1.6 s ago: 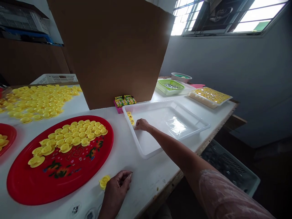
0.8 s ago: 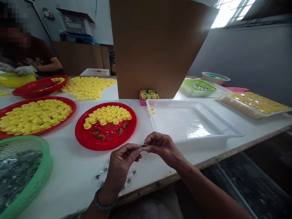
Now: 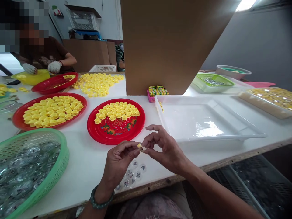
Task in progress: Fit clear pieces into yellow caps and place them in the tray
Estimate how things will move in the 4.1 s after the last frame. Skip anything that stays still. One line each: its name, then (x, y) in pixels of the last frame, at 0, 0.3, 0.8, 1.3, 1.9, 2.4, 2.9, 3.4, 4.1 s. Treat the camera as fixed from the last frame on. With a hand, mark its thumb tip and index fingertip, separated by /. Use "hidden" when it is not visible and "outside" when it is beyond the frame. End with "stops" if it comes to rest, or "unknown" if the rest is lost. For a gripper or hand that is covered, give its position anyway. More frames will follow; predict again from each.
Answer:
clear round piece with dark print: (143, 148) (142, 144) (143, 142) (154, 148) (138, 146) (139, 149) (138, 149) (139, 147) (142, 150)
left hand: (139, 150)/(139, 144) (140, 147)/(137, 144) (137, 137)/(138, 137) (127, 117)/(127, 114) (132, 146)/(137, 144) (138, 147)/(136, 146) (138, 147)/(136, 146) (136, 145)/(137, 145) (140, 147)/(138, 143)
right hand: (146, 150)/(147, 130) (144, 150)/(146, 138) (144, 146)/(144, 141) (152, 152)/(153, 147) (139, 149)/(136, 146) (141, 150)/(140, 151) (139, 151)/(138, 143) (140, 150)/(137, 147) (140, 152)/(140, 150)

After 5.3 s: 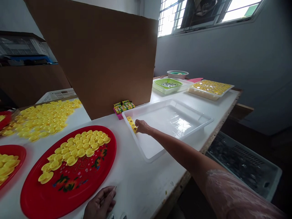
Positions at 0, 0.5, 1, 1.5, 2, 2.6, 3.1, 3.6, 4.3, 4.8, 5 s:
yellow cap: hidden hidden hidden hidden hidden hidden hidden (68, 163) (109, 190) (114, 190) (116, 190)
clear round piece with dark print: hidden hidden hidden outside (110, 197) (111, 189) (111, 201) (114, 190) (115, 186) (117, 188) (117, 188)
right hand: (137, 133)/(136, 126) (138, 133)/(137, 127) (124, 161)/(121, 160) outside (111, 200)/(110, 205) (113, 191)/(109, 187) (111, 215)/(105, 209) (111, 199)/(110, 190) (113, 197)/(109, 187) (118, 193)/(110, 189) (118, 191)/(109, 189)

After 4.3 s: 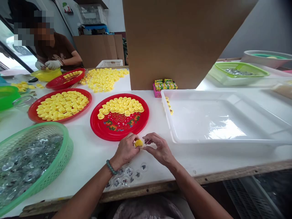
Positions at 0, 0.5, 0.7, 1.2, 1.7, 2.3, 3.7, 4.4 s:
yellow cap: (138, 143) (140, 146) (141, 146) (142, 147) (144, 148) (154, 145) (174, 118) (174, 118)
clear round piece with dark print: (146, 142) (143, 146) (143, 146) (143, 146) (144, 147) (154, 144) (174, 117) (174, 117)
left hand: (138, 145)/(139, 141) (141, 148)/(143, 142) (141, 148)/(142, 140) (140, 146)/(142, 139) (145, 145)/(143, 141) (144, 144)/(143, 138) (141, 142)/(140, 139) (105, 114)/(99, 113)
right hand: (144, 147)/(142, 139) (144, 148)/(140, 143) (145, 147)/(139, 142) (144, 149)/(139, 143) (144, 149)/(140, 145) (154, 147)/(151, 141) (160, 145)/(156, 143) (148, 158)/(146, 159)

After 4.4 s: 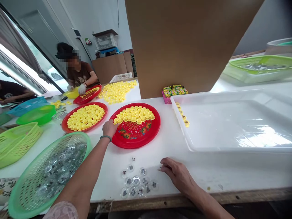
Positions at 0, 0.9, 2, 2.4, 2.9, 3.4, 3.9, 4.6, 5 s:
yellow cap: (115, 123) (155, 156) (154, 158) (154, 158) (154, 158) (155, 157) (155, 157) (191, 130) (189, 128)
clear round piece with dark print: (161, 167) (165, 163) (160, 157) (156, 158) (155, 157) (155, 156) (156, 158) (192, 129) (190, 127)
left hand: (119, 123)/(114, 122) (153, 159)/(160, 151) (148, 154)/(150, 153) (153, 154)/(154, 155) (156, 154)/(153, 154) (157, 155)/(153, 155) (159, 157)/(155, 156) (158, 156)/(154, 152) (155, 157)/(153, 154)
right hand: (163, 167)/(161, 168) (167, 162)/(163, 163) (159, 160)/(156, 155) (157, 160)/(156, 159) (156, 160)/(156, 160) (155, 160)/(155, 160) (157, 161)/(157, 160) (192, 132)/(192, 126) (188, 131)/(190, 124)

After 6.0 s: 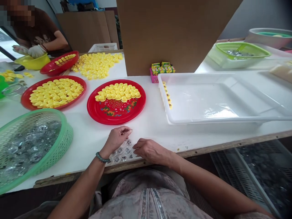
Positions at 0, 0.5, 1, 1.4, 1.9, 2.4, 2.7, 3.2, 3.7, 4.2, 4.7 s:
yellow cap: (98, 98) (98, 98) (98, 98) (98, 98) (102, 98) (114, 105) (133, 120) (139, 135) stops
clear round piece with dark print: (135, 151) (138, 129) (136, 129) (140, 126) (139, 126) (140, 126) (145, 125) (145, 132) (141, 133) stops
left hand: (132, 131)/(132, 130) (137, 130)/(138, 127) (136, 128)/(136, 130) (122, 110)/(124, 109) (104, 100)/(102, 98) (115, 106)/(112, 104) (132, 122)/(132, 119) (139, 136)/(140, 130) (135, 133)/(139, 131) (140, 131)/(138, 132) (143, 131)/(137, 131)
right hand: (139, 154)/(141, 159) (139, 127)/(138, 130) (137, 133)/(134, 125) (139, 129)/(137, 123) (139, 128)/(136, 122) (140, 129)/(139, 124) (143, 129)/(142, 123) (145, 136)/(142, 130) (141, 135)/(138, 134) stops

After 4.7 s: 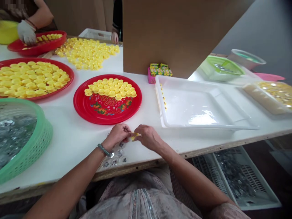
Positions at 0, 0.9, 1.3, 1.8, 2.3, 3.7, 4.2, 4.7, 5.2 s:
yellow cap: (135, 136) (168, 113) (167, 113) (167, 113) (167, 113) hidden hidden hidden hidden
yellow cap: (88, 92) (88, 92) (88, 92) (88, 92) (87, 90) (118, 127) (125, 131) (132, 131) (133, 131)
clear round piece with dark print: (135, 136) (168, 112) (167, 112) (167, 112) (167, 112) hidden hidden hidden hidden
clear round piece with dark print: hidden hidden hidden hidden hidden hidden (129, 147) (139, 142) (137, 138)
left hand: (138, 134)/(131, 133) (132, 131)/(129, 129) (130, 128)/(128, 127) (116, 116)/(116, 118) (89, 92)/(85, 89) (116, 131)/(118, 127) (124, 134)/(126, 131) (129, 136)/(135, 130) (138, 140)/(137, 138)
right hand: (134, 138)/(135, 136) (169, 115)/(169, 112) (150, 131)/(146, 132) (133, 147)/(129, 150) (132, 124)/(124, 124) (122, 135)/(119, 134) (132, 146)/(130, 148) (142, 141)/(141, 139) (139, 139)/(137, 136)

